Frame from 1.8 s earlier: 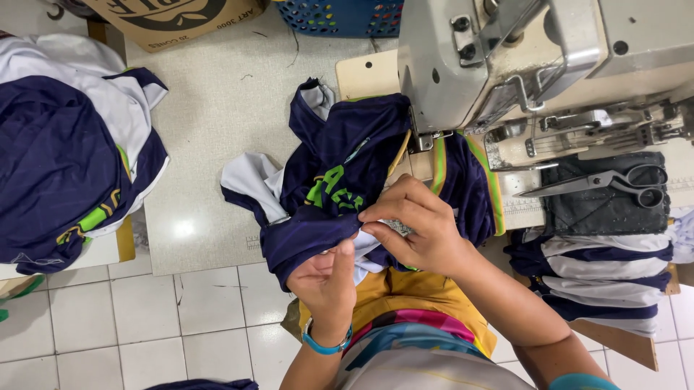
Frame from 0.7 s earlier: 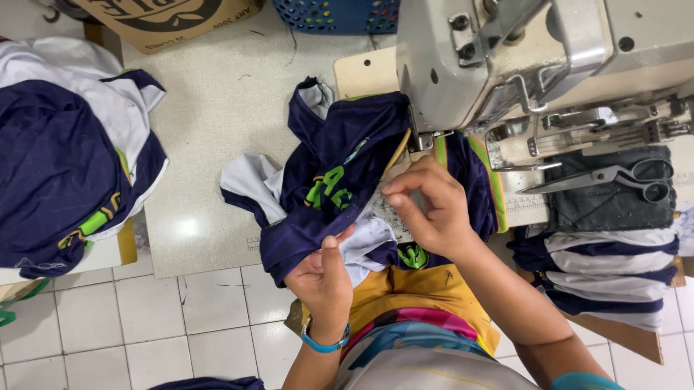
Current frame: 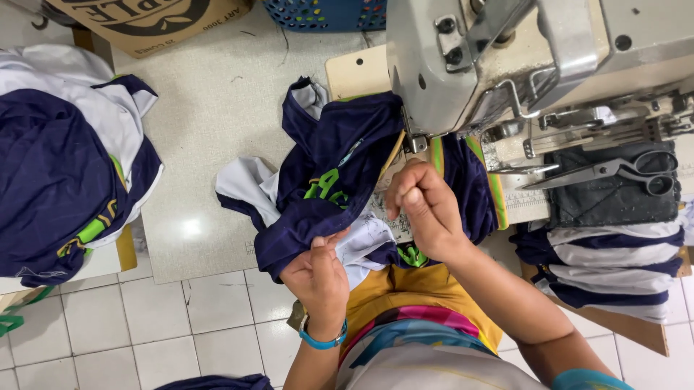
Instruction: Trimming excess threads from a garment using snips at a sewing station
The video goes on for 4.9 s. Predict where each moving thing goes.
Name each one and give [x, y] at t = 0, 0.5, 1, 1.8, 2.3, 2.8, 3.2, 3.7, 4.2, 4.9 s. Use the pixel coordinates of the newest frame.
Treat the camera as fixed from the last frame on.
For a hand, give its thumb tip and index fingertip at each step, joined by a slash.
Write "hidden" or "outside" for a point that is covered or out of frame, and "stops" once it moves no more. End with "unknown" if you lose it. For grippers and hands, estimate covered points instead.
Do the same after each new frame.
navy and white jersey with green lettering: [335, 182] [333, 182] [341, 192] [349, 197] [356, 191] [358, 195] stops
black-handled metal scissors: [607, 169] [607, 169] [607, 169] [607, 169] [607, 169] [617, 165] [489, 237] [480, 224] [618, 171] [613, 165]
left hand: [322, 238]/[343, 252] [320, 244]/[334, 231] [400, 311]/[393, 285] [315, 183]/[294, 173] [389, 201]/[385, 181] [390, 227]/[392, 228] [387, 240]/[392, 235] [404, 248]/[410, 247] [379, 238]/[382, 231] [357, 241]/[356, 224]
right hand: [410, 193]/[403, 196] [415, 179]/[408, 177] [419, 224]/[433, 226] [377, 221]/[374, 224] [554, 193]/[551, 172] [591, 175]/[572, 172] [439, 240]/[455, 225] [421, 211]/[425, 201] [584, 169]/[557, 155] [470, 227]/[472, 223]

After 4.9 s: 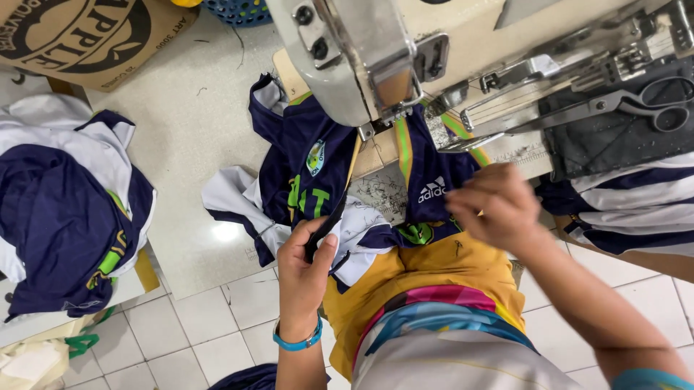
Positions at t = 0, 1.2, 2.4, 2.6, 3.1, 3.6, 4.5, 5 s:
navy and white jersey with green lettering: [323, 193] [307, 197] stops
left hand: [333, 236]/[333, 218] [316, 255]/[328, 241] [306, 260]/[312, 284] [305, 260]/[314, 282] [315, 259]/[326, 271] [315, 260]/[325, 267] [317, 262]/[327, 264] [330, 263]/[322, 251]
right hand: [451, 202]/[453, 196] [338, 246]/[323, 226] [356, 225]/[348, 225] [341, 254]/[337, 241] [367, 226]/[356, 229] [337, 247]/[334, 248] [334, 263]/[328, 246] [339, 245]/[320, 239]

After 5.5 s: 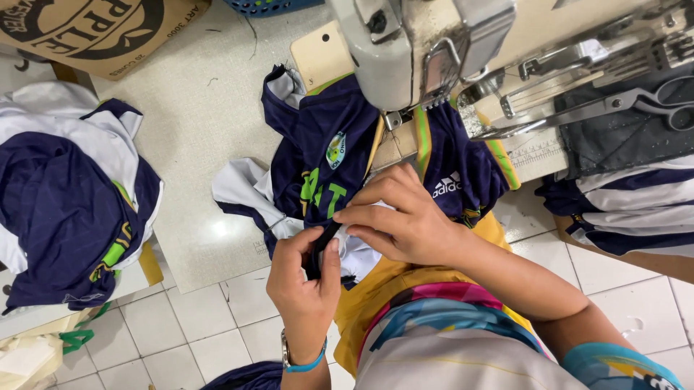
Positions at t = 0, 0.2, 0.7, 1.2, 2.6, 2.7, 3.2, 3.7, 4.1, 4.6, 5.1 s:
black-handled metal scissors: [620, 102] [620, 102] [620, 102] [620, 102] [620, 102] [620, 102] [620, 102] [620, 102] [615, 110] [626, 142] [458, 232]
left hand: [333, 242]/[318, 232] [323, 250]/[311, 234] [343, 254]/[314, 233] [344, 259]/[312, 233] [345, 257]/[313, 229] [347, 257]/[314, 229] [350, 251]/[322, 223] [340, 252]/[329, 226] [342, 253]/[323, 223] [349, 256]/[333, 226] [347, 260]/[333, 225]
right hand: [348, 228]/[338, 216] [343, 224]/[335, 225] [343, 239]/[350, 233] [351, 250]/[355, 243] [368, 241]/[364, 228] [359, 246]/[352, 231] [387, 232]/[380, 235] [434, 205]/[432, 196] [600, 135]/[595, 102] [605, 131]/[592, 125] [409, 232]/[416, 216]

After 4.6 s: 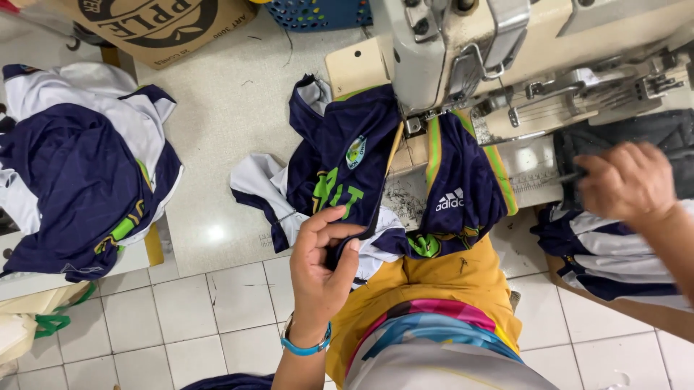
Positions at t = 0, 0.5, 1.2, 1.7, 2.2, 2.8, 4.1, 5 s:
black-handled metal scissors: [613, 173] [461, 213] [437, 206] [430, 202] [411, 206] [431, 193] [445, 187] [468, 177]
left hand: [355, 242]/[344, 213] [354, 245]/[345, 211] [351, 241]/[340, 209] [349, 242]/[335, 206] [341, 234]/[331, 204] [363, 233]/[364, 221] [348, 211]/[338, 192] [344, 210]/[324, 181]
right hand: [596, 165]/[584, 159] [413, 228]/[420, 215] [399, 230]/[399, 217] [398, 227]/[395, 217] [380, 221]/[359, 221] [380, 200]/[374, 200] [372, 205]/[370, 196] [416, 196]/[412, 198]

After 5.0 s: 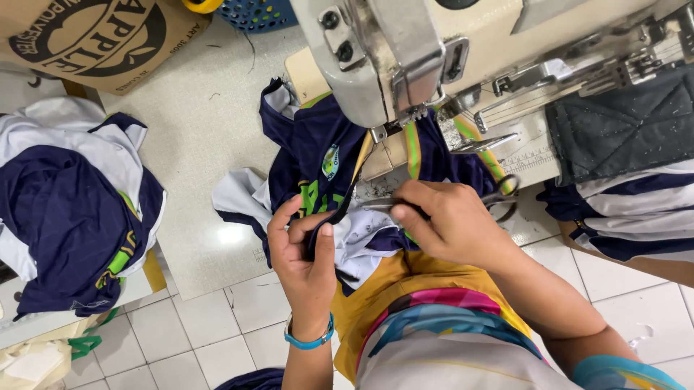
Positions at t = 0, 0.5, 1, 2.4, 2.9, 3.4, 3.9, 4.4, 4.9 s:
black-handled metal scissors: [436, 203] [417, 203] [421, 199] [421, 187] [415, 186] [419, 180] [426, 176] stops
left hand: [325, 228]/[299, 201] [334, 232]/[309, 205] [333, 232]/[307, 205] [322, 212]/[291, 187] [329, 214]/[299, 180] [328, 215]/[304, 178] [325, 220]/[297, 186] stops
right hand: [397, 206]/[394, 206] [364, 222]/[377, 215] [370, 213]/[376, 211] [383, 198]/[383, 193] [361, 205]/[369, 197] [363, 204]/[374, 200] [372, 199]/[381, 191] [367, 200]/[374, 190] [369, 200]/[374, 189]

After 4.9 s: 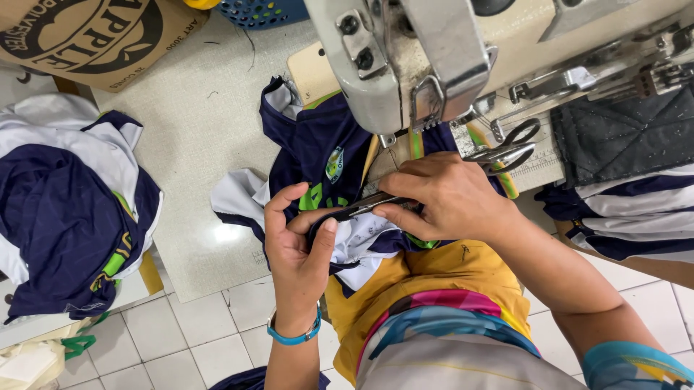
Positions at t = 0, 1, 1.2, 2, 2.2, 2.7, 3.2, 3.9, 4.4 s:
black-handled metal scissors: [434, 179] [449, 180] [439, 182] [430, 179] [429, 177] [427, 175] [431, 172] [450, 160] [432, 168]
left hand: [331, 224]/[305, 190] [325, 213]/[304, 188] [329, 205]/[320, 196] [324, 202]/[309, 189] [325, 201]/[309, 188] [323, 206]/[313, 184] [324, 208]/[315, 184] [313, 195]/[305, 175] [317, 192]/[309, 175]
right hand: [377, 206]/[381, 195] [385, 190]/[390, 175] [377, 195]/[384, 181] [369, 198]/[378, 189] [370, 195]/[378, 187] [363, 195]/[379, 191] [368, 191]/[386, 194] [380, 178]/[383, 172] [365, 189]/[374, 181]

